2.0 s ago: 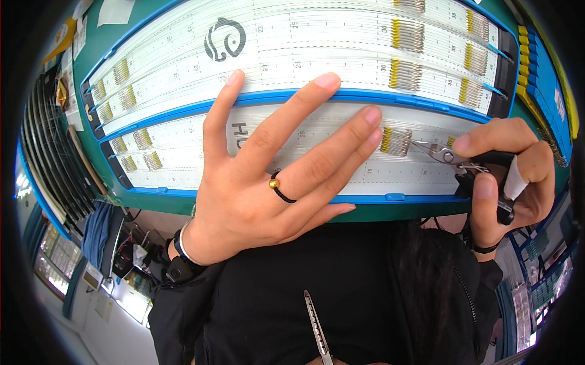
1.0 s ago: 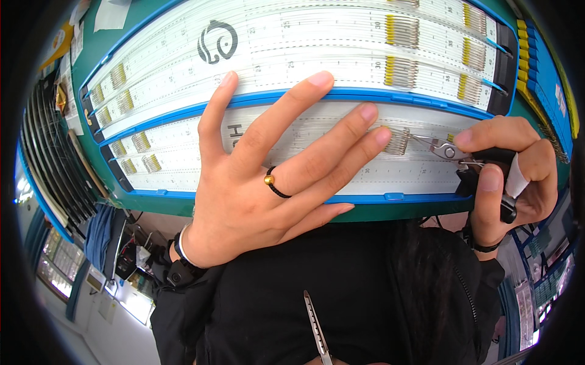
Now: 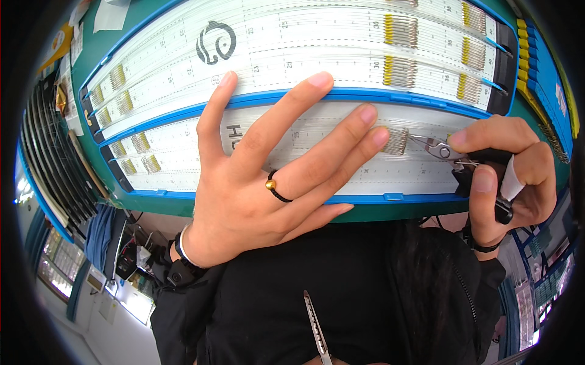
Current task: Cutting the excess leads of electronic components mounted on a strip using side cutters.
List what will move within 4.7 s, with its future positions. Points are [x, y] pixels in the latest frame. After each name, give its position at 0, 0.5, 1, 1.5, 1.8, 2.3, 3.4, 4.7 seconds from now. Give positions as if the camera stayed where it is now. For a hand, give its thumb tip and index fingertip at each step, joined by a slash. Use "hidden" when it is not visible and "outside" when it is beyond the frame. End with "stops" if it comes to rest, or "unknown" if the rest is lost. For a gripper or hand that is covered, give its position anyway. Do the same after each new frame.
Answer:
black-handled side cutters: [465, 162] [467, 162] [464, 163] [468, 162] [466, 160] [468, 159] [495, 141] [481, 199]
right hand: [484, 166]/[509, 181] [489, 166]/[509, 182] [485, 163]/[509, 182] [486, 165]/[513, 182] [485, 164]/[511, 180] [486, 160]/[513, 178] [505, 132]/[520, 146] [498, 220]/[507, 194]

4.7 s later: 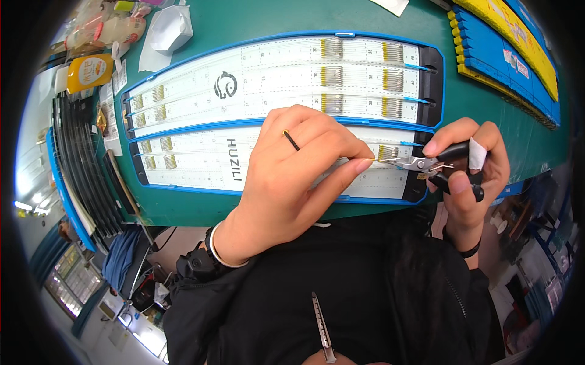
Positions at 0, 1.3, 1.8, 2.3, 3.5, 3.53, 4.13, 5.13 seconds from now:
left hand: [348, 160]/[357, 155] [351, 208]/[365, 155] stops
right hand: [458, 174]/[472, 159] [453, 166]/[477, 164] [454, 158]/[475, 165] [451, 163]/[473, 166] [448, 165]/[471, 166] [449, 165]/[470, 166] [454, 159]/[476, 167] [454, 159]/[476, 166]

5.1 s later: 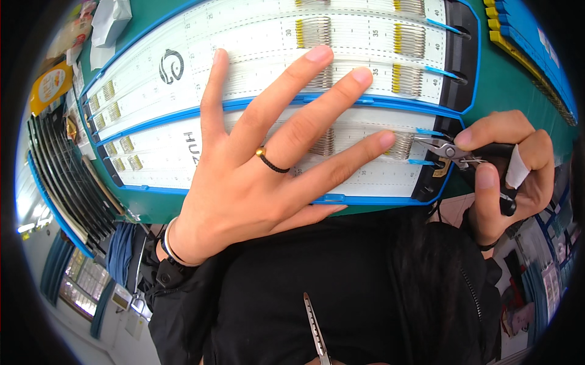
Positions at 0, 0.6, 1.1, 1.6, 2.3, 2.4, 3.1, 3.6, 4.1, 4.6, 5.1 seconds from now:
right hand: [485, 161]/[508, 172] [479, 168]/[506, 175] [483, 176]/[510, 174] [486, 174]/[509, 176] [484, 172]/[509, 168] [484, 169]/[510, 167] [482, 172]/[509, 166] [479, 183]/[509, 170] [478, 186]/[507, 169] [478, 188]/[507, 172] [491, 191]/[516, 168]

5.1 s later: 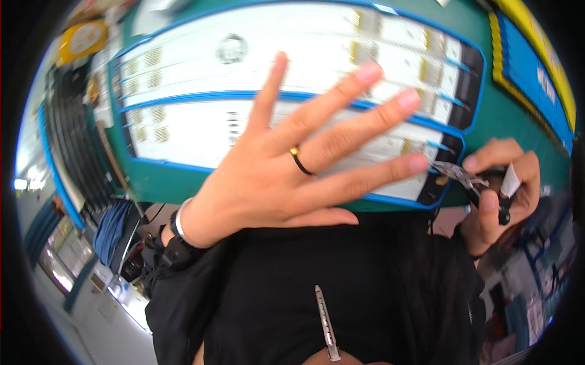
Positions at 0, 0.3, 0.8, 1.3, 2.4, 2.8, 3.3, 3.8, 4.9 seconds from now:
black-handled side cutters: [472, 181] [494, 179] [470, 183] [488, 145] [483, 158] [480, 160] [475, 157] [539, 202] [563, 155]
open blue HUZILI fishing rig case: [265, 96] [265, 96] [272, 71] [289, 67] [288, 86] [293, 87] [273, 83] [284, 67] [284, 67]
left hand: [354, 220]/[387, 159] [134, 156]/[97, 124] [129, 130]/[125, 107] [143, 130]/[131, 120] [149, 130]/[129, 127] [148, 132]/[131, 128] [136, 136]/[109, 128] [293, 179]/[298, 109] [293, 172]/[296, 104]
right hand: [485, 196]/[505, 184] [524, 184]/[521, 168] [508, 169]/[499, 160] [521, 138]/[512, 119] [518, 157]/[511, 138] [516, 161]/[509, 145] [510, 154]/[506, 140] [554, 205]/[565, 204] [560, 142]/[564, 146]

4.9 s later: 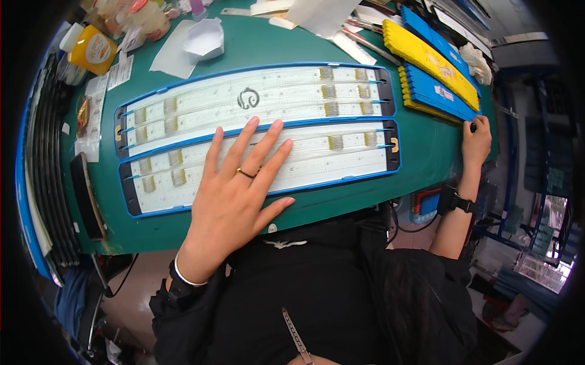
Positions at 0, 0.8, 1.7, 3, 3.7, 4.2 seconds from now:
black-handled side cutters: [473, 127] [530, 289] [326, 189] [326, 182] [334, 181] [398, 163]
thin clear fishing line: hidden [505, 281] [219, 229] [206, 215] [207, 223] [313, 162]
left hand: [283, 201]/[287, 143] [414, 304]/[455, 250] [128, 213]/[125, 210] [135, 202]/[116, 194] [140, 204]/[118, 189] [249, 183]/[242, 135]

